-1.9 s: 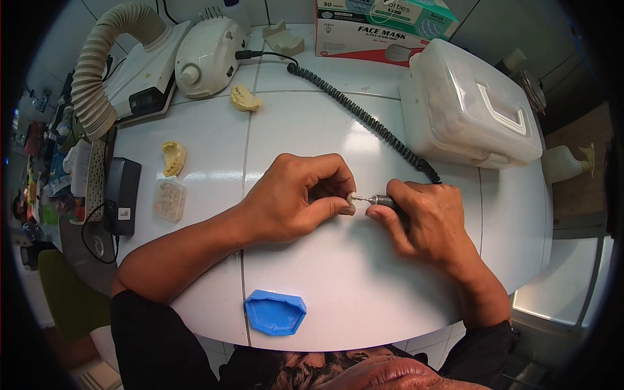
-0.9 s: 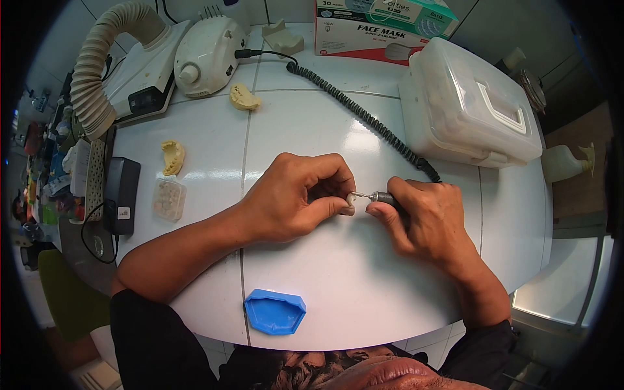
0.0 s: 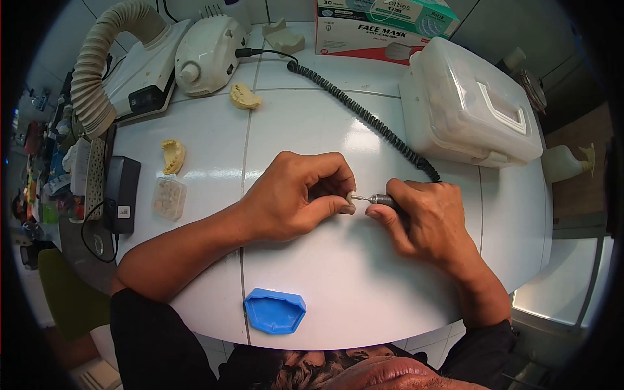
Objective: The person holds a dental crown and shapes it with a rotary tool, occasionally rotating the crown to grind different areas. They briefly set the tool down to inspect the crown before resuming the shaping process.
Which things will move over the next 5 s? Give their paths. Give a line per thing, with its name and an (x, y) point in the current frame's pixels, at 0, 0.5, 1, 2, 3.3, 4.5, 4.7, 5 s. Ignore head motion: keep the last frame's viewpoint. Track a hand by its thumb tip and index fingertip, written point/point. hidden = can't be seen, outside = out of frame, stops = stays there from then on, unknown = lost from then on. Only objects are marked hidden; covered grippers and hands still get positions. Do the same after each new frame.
small white dental crown: (350, 198) (351, 198) (351, 198) (351, 199) (351, 198) (353, 191) (353, 186) (353, 183)
corded rotary tool handpiece: (386, 201) (387, 199) (387, 199) (386, 199) (386, 204) (396, 191) stops
left hand: (341, 205)/(343, 195) (341, 205)/(344, 195) (342, 205)/(344, 195) (343, 208)/(344, 196) (341, 206)/(343, 196) (343, 197)/(350, 184) (341, 193)/(351, 183) (340, 186)/(353, 178)

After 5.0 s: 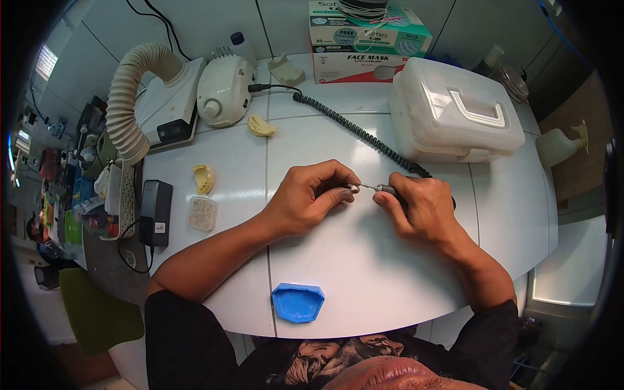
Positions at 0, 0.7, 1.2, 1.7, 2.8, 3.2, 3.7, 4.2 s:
small white dental crown: (354, 189) (353, 194) (352, 198) stops
corded rotary tool handpiece: (389, 190) (393, 235) stops
left hand: (344, 192)/(354, 185) (344, 198)/(351, 191) (343, 200)/(348, 197) (342, 201)/(347, 198) (344, 204)/(351, 202) stops
right hand: (376, 197)/(400, 200) (370, 215)/(367, 193) (376, 218)/(358, 196) (377, 217)/(362, 197) (379, 221)/(366, 206) stops

